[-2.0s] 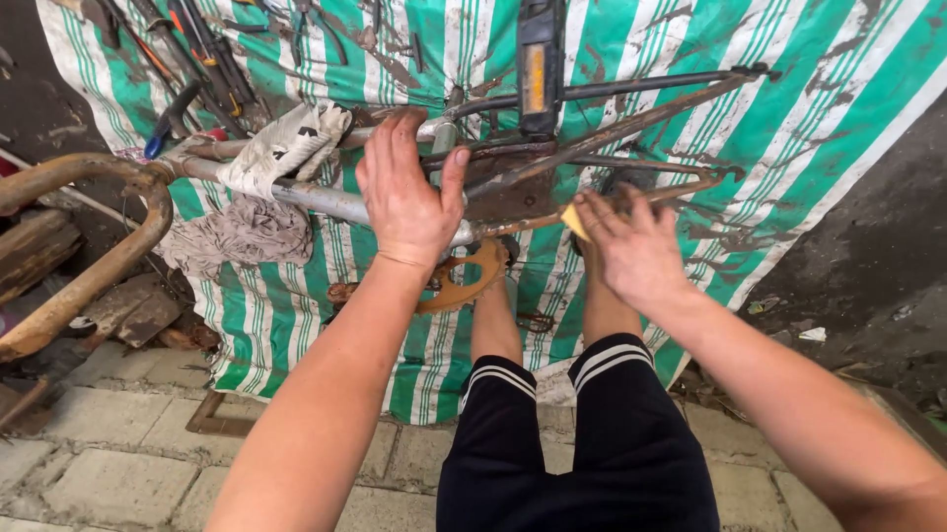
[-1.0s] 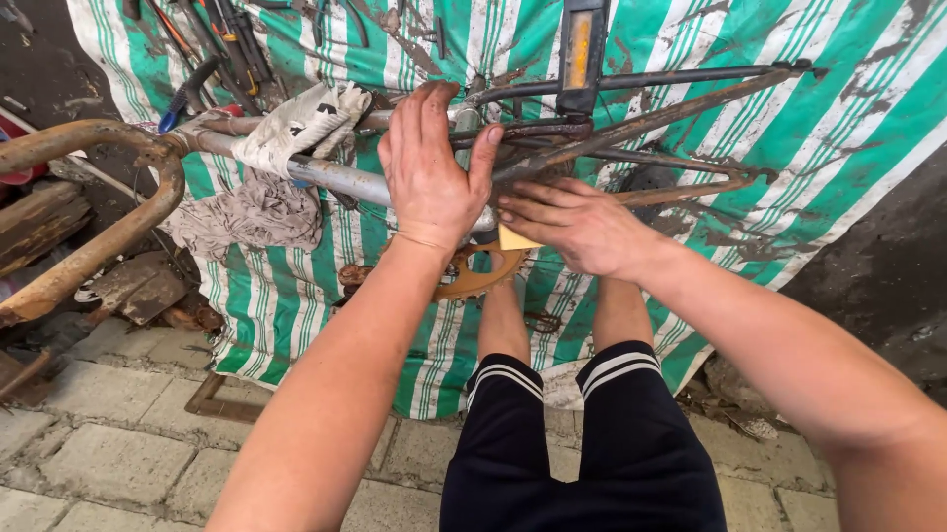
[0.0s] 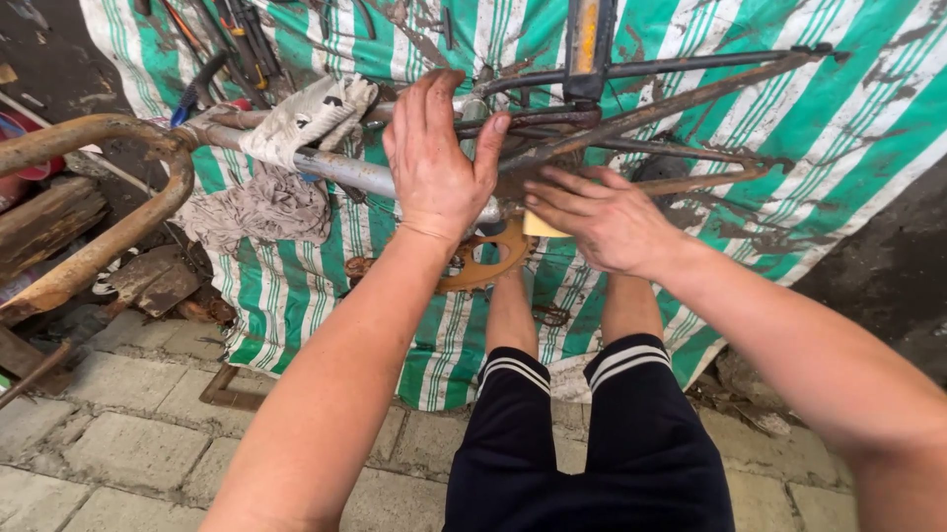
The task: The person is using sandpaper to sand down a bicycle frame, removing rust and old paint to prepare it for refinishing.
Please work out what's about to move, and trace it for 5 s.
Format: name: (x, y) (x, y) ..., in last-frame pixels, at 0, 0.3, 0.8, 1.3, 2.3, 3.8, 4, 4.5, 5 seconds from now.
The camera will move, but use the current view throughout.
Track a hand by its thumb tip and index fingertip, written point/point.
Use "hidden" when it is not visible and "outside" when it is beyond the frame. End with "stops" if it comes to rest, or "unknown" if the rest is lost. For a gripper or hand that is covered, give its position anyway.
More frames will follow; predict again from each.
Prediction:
yellow-backed sandpaper: (543, 223) (581, 229) (586, 191) (618, 192) (717, 193) (624, 192) (661, 198) (640, 204) (597, 207)
right hand: (581, 228)/(527, 200) (614, 231)/(569, 211) (585, 218)/(590, 163) (615, 211)/(612, 176) (689, 205)/(718, 174) (641, 201)/(617, 200) (684, 208)/(654, 199) (683, 216)/(624, 187) (626, 220)/(578, 195)

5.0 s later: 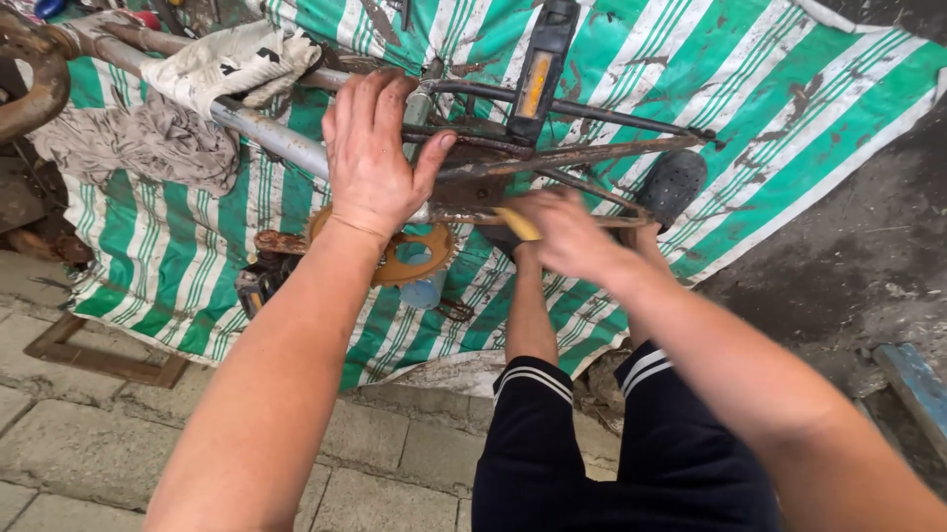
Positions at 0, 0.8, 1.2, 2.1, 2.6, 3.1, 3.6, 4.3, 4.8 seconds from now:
rusty bicycle frame: (436, 174) (434, 174) (441, 173) (428, 175) (409, 159) (411, 160) (416, 132) (408, 130) (397, 141)
yellow-backed sandpaper: (518, 223) (580, 224) (610, 232) (536, 200) (487, 179) (612, 176) (613, 151) (612, 162) (602, 170)
left hand: (448, 131)/(412, 87) (441, 128)/(407, 80) (447, 121)/(415, 79) (428, 116)/(404, 74) (422, 85)/(400, 45) (420, 97)/(398, 49) (439, 53)/(412, 9) (433, 49)/(406, 3) (424, 68)/(397, 18)
right hand: (540, 239)/(503, 208) (575, 238)/(571, 213) (612, 262)/(624, 203) (542, 227)/(569, 182) (463, 177)/(466, 180) (629, 197)/(622, 190) (630, 178)/(605, 150) (624, 185)/(595, 154) (630, 192)/(609, 167)

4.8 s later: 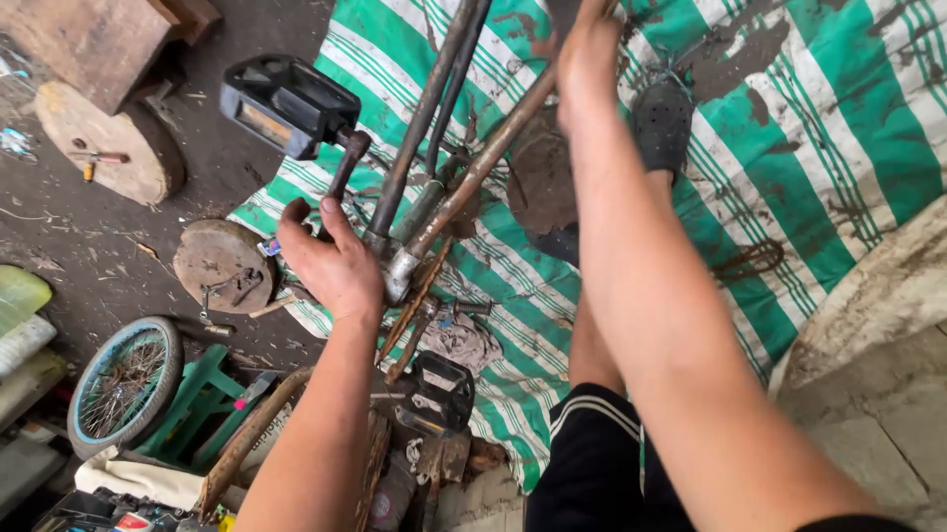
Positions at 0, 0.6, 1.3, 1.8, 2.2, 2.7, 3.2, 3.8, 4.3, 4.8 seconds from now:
rusty bicycle frame: (388, 245) (405, 251) stops
yellow-backed sandpaper: (565, 21) (471, 160) (501, 120) (532, 141) (550, 113) (507, 137) (483, 189) (510, 146) (526, 126) (558, 82)
left hand: (323, 205)/(303, 203) (347, 213)/(320, 212) (339, 223)/(321, 220) (342, 220)/(324, 216) (339, 219)/(323, 214) (340, 219)/(324, 216) (341, 212)/(317, 216) (340, 222)/(325, 220) stops
right hand: outside/(575, 5) (494, 168)/(460, 181) (529, 139)/(522, 124) (540, 136)/(534, 122) (562, 105)/(560, 80) (519, 117)/(509, 128) (510, 160)/(486, 178) (545, 114)/(524, 132) (565, 99)/(529, 116) (593, 57)/(574, 71)

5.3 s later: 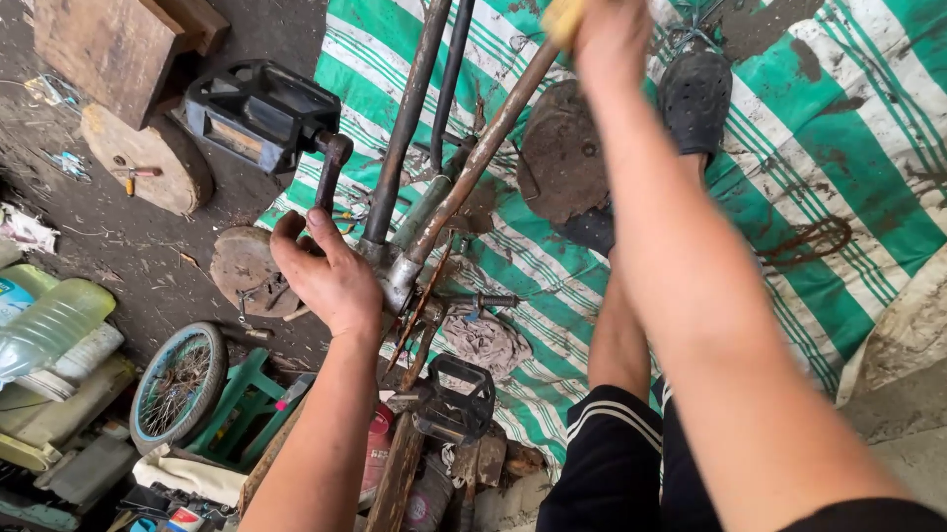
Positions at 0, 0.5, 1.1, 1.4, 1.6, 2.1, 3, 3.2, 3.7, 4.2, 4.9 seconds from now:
rusty bicycle frame: (385, 254) (387, 250) (386, 250) (385, 249) (386, 250) (390, 252) (387, 252) (387, 253) (386, 253) (389, 253) (340, 251)
yellow-backed sandpaper: (564, 18) (511, 94) (532, 97) (523, 122) (493, 174) (503, 179) (535, 99) (470, 192) (482, 181) (578, 24) (456, 12)
left hand: (312, 212)/(291, 217) (314, 209)/(290, 212) (317, 217)/(299, 214) (317, 215)/(298, 213) (321, 215)/(301, 215) (333, 221)/(301, 219) (322, 218)/(294, 219) (326, 217)/(296, 218) (315, 223)/(296, 221) (322, 214)/(334, 212) (268, 256)/(326, 233)
right hand: (559, 22)/(577, 9) (538, 66)/(539, 28) (547, 78)/(552, 35) (528, 80)/(540, 79) (496, 122)/(517, 161) (554, 113)/(555, 87) (548, 50)/(544, 71) (474, 167)/(461, 161) (490, 144)/(486, 148) (563, 74)/outside outside

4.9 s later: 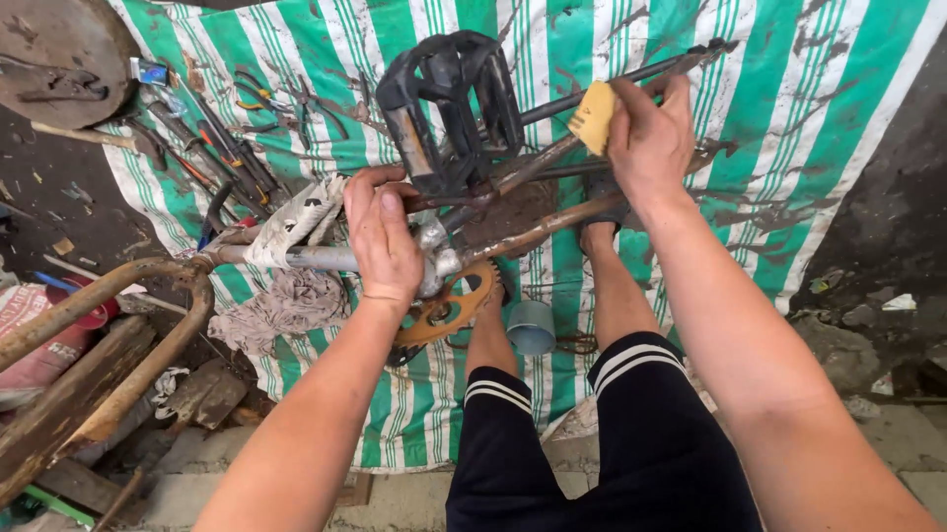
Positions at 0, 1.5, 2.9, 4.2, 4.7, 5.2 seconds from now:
rusty bicycle frame: (438, 233) (443, 251) (442, 251) (432, 244) (432, 247) (433, 252)
yellow-backed sandpaper: (593, 118) (644, 116) (533, 194) (533, 204) hidden hidden
left hand: (381, 198)/(414, 199) (384, 220)/(416, 215) (382, 220)/(415, 218) (389, 208)/(412, 209) (387, 214)/(411, 218) (387, 215)/(411, 215)
right hand: (623, 104)/(616, 82) (673, 115)/(636, 94) (486, 255)/(479, 251) (503, 168)/(519, 169) (528, 153)/(549, 156) (470, 229)/(490, 194)

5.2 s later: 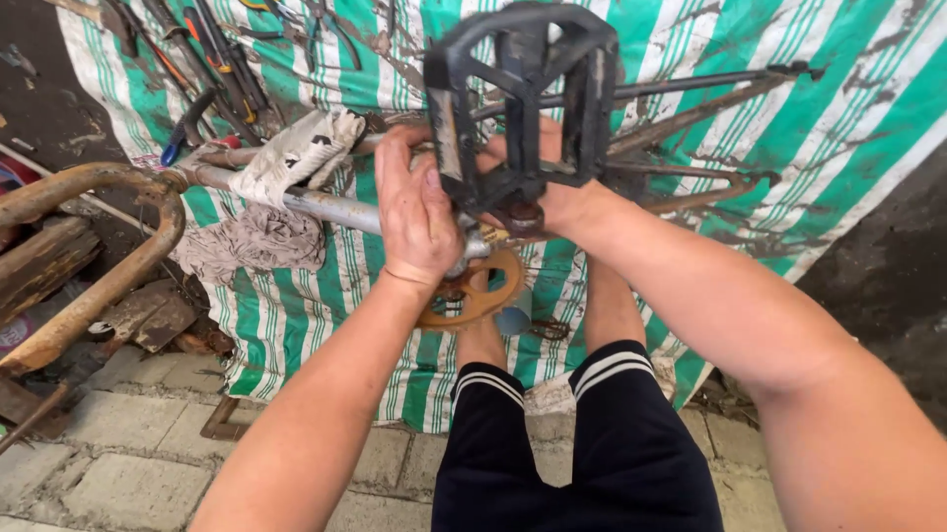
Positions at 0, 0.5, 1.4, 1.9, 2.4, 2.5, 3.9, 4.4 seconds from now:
yellow-backed sandpaper: hidden hidden (666, 122) (652, 125) (559, 160) (708, 90) (751, 96) (712, 101)
left hand: (428, 172)/(447, 176) (423, 173)/(438, 160) (407, 177)/(438, 182) (402, 188)/(423, 194) (398, 182)/(420, 183) (406, 180)/(425, 182) (422, 171)/(414, 155) (403, 175)/(429, 176)
right hand: (489, 199)/(516, 165) (560, 152)/(583, 141) (662, 75)/(671, 74) (621, 105)/(654, 93) (531, 136)/(554, 121) (665, 46)/(691, 63) (775, 111)/(766, 51) (768, 73)/(735, 77)

